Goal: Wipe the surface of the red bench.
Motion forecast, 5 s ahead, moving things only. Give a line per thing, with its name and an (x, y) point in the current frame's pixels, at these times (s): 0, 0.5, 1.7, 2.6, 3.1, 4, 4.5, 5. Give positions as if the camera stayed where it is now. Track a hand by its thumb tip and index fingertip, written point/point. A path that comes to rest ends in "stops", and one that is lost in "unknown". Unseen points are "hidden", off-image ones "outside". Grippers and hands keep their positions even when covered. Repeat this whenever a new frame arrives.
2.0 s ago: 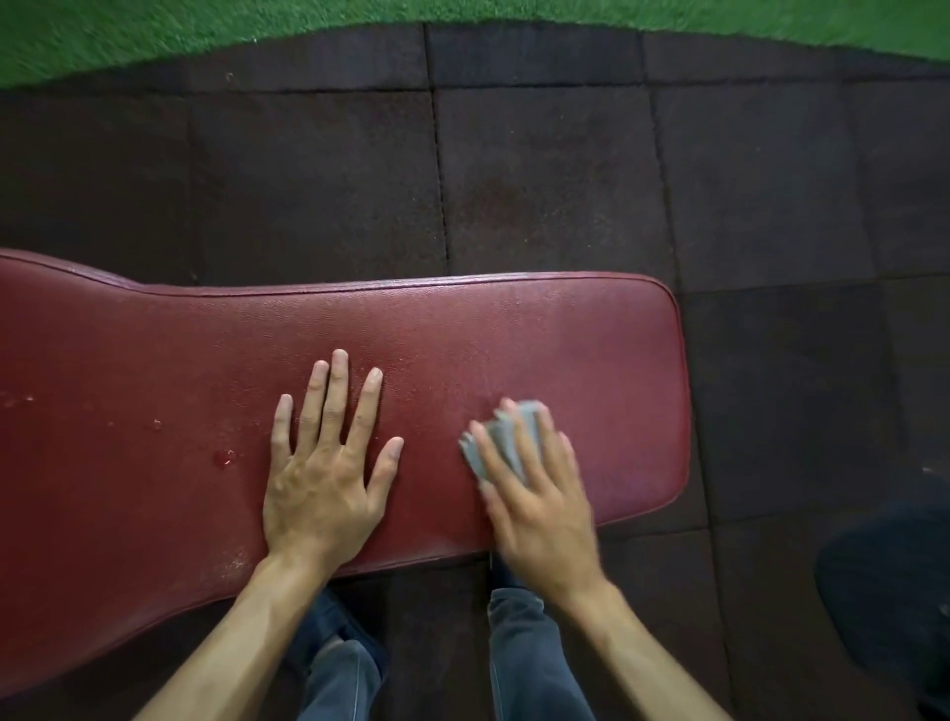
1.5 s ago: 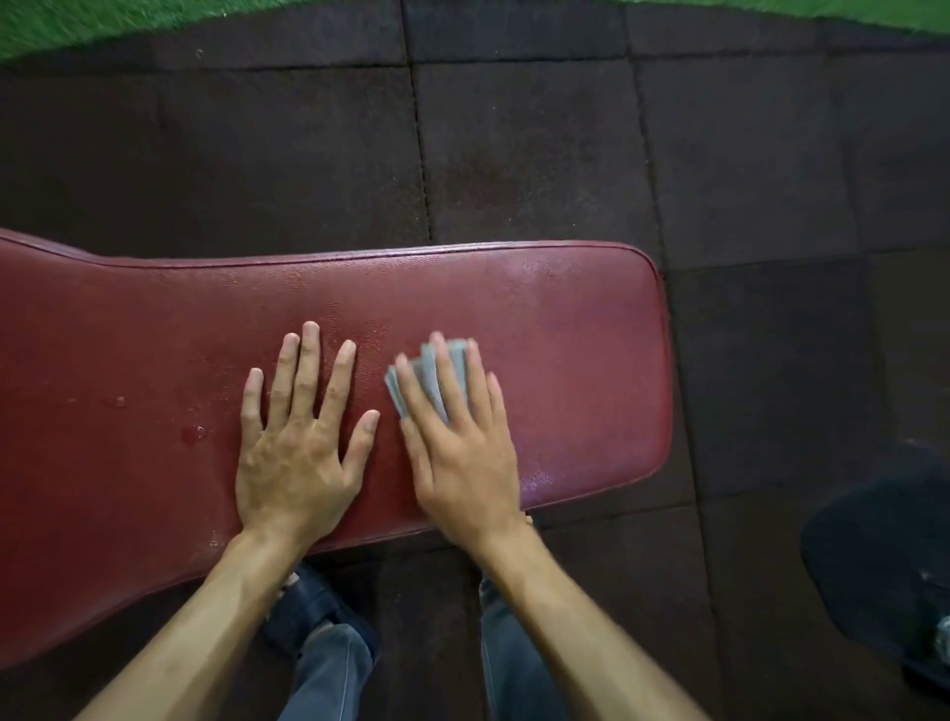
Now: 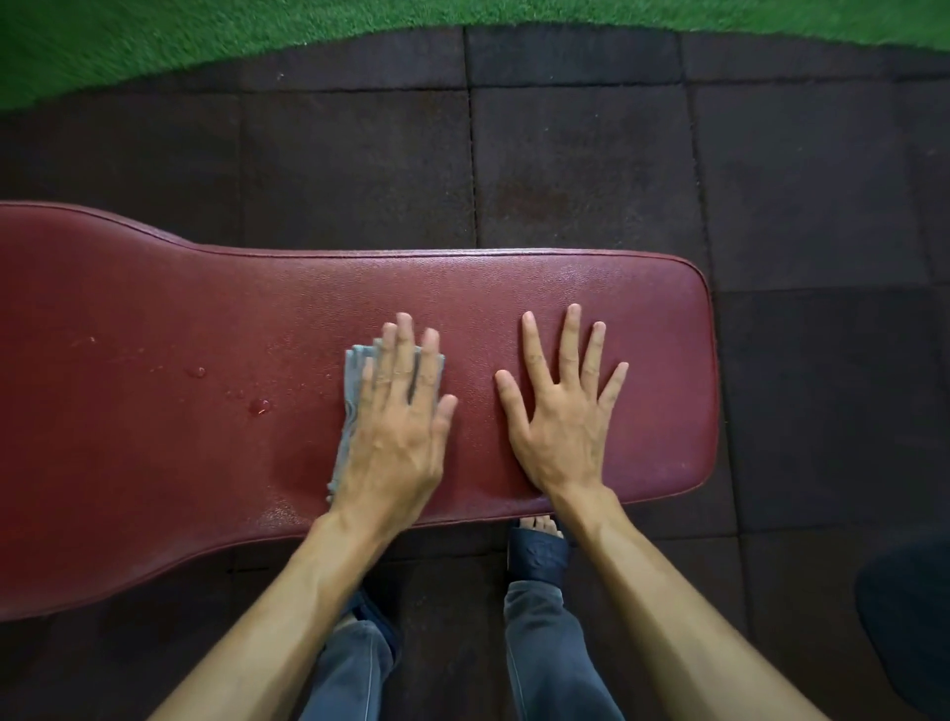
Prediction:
folded gray cleaning cloth: (380, 406) (297, 360) (236, 413) (238, 349) (134, 465) outside outside outside
left hand: (447, 396)/(427, 333) (336, 351)/(314, 289) (291, 397)/(252, 340) (291, 336)/(281, 279) (212, 440)/(188, 380) outside (20, 288)/(8, 222) outside
right hand: (504, 374)/(534, 319) (506, 375)/(537, 318) (481, 363)/(508, 312) (373, 354)/(398, 301) (259, 349)/(279, 290) (185, 349)/(218, 291) (139, 370)/(159, 309) (131, 370)/(159, 309)

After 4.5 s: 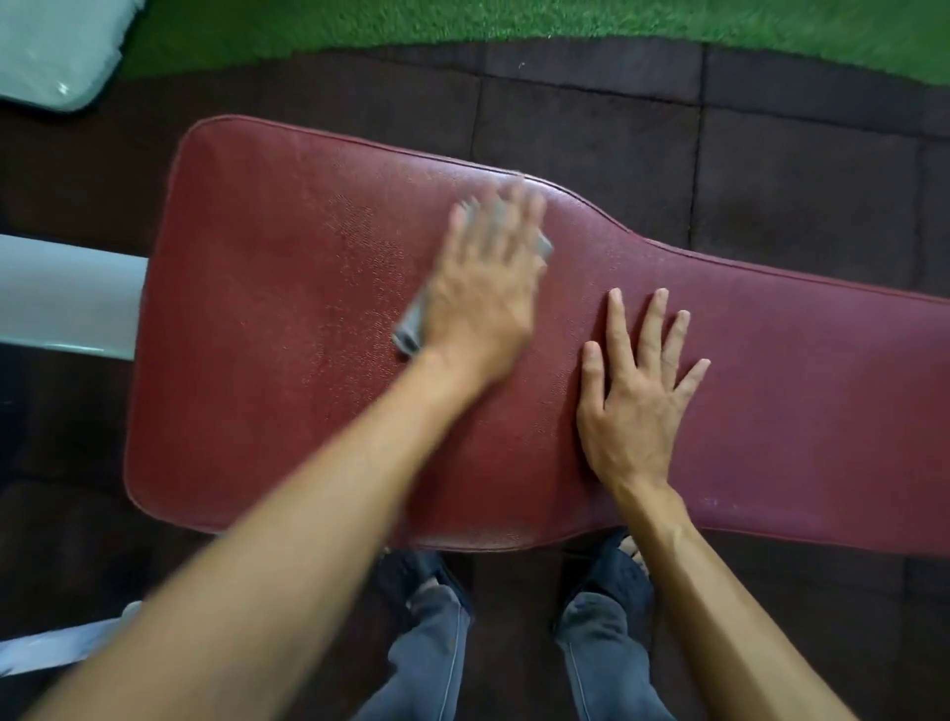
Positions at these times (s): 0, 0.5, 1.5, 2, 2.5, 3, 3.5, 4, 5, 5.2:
folded gray cleaning cloth: (472, 265) (412, 414) (171, 220) (414, 283) (549, 410) (631, 452) (790, 413) (850, 440) outside outside
left hand: (525, 255)/(518, 191) (479, 396)/(466, 332) (239, 212)/(211, 140) (472, 268)/(463, 206) (615, 399)/(604, 336) (670, 430)/(643, 371) (716, 342)/(694, 280) (691, 351)/(674, 286) (829, 365)/(821, 307) (831, 364)/(826, 304)
right hand: (595, 348)/(622, 295) (591, 347)/(620, 295) (447, 321)/(481, 261) (560, 370)/(594, 309) (669, 418)/(703, 359) (800, 431)/(827, 372) (854, 428)/(881, 371) (826, 449)/(852, 397) (935, 465)/outside outside

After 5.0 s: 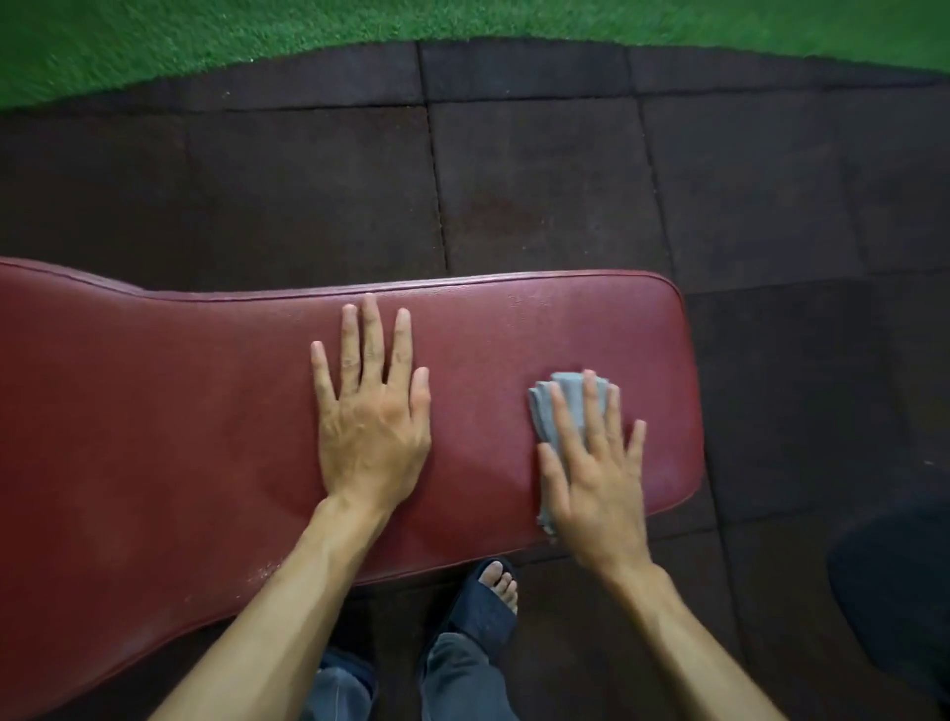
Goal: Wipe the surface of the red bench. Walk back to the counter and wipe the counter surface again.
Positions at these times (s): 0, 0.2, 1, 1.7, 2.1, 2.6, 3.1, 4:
folded gray cleaning cloth: (573, 431) (661, 353) (629, 579) outside outside outside outside outside
left hand: (415, 373)/(390, 315) (416, 372)/(392, 312) (495, 559)/(478, 476) outside outside outside outside outside
right hand: (547, 447)/(558, 386) (634, 351)/(665, 307) (618, 570)/(646, 508) outside outside outside outside outside

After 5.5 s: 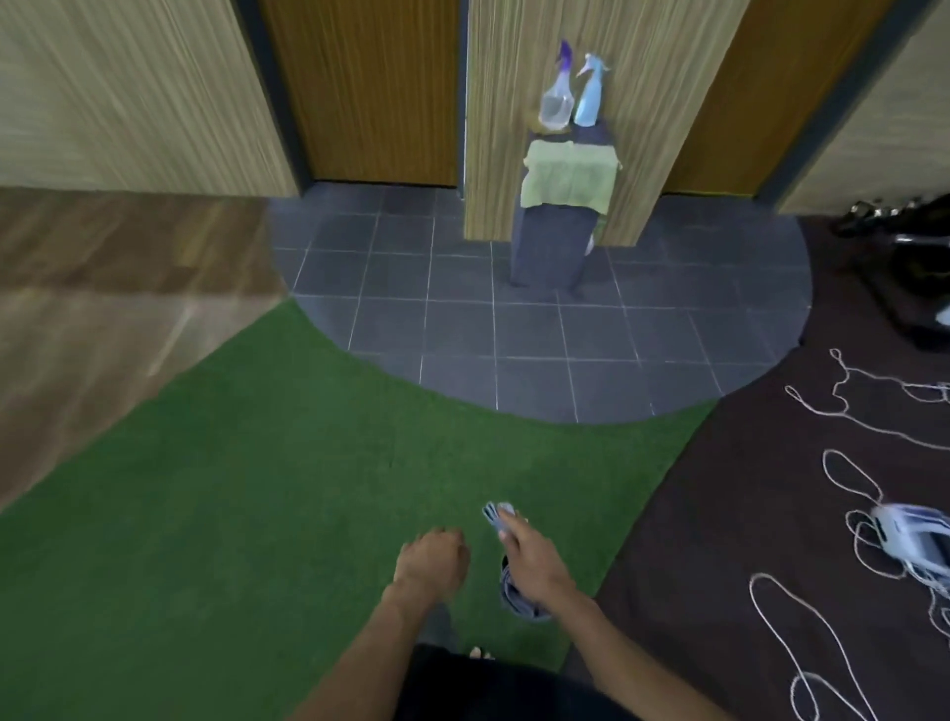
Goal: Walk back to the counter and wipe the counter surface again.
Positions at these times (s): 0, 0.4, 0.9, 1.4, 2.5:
folded gray cleaning cloth: (512, 559) (501, 327) (510, 166) outside outside
left hand: (461, 547)/(453, 558) (463, 306)/(458, 318) (484, 139)/(480, 152) outside outside
right hand: (502, 531)/(500, 506) (497, 307)/(496, 301) (506, 153)/(507, 152) outside outside

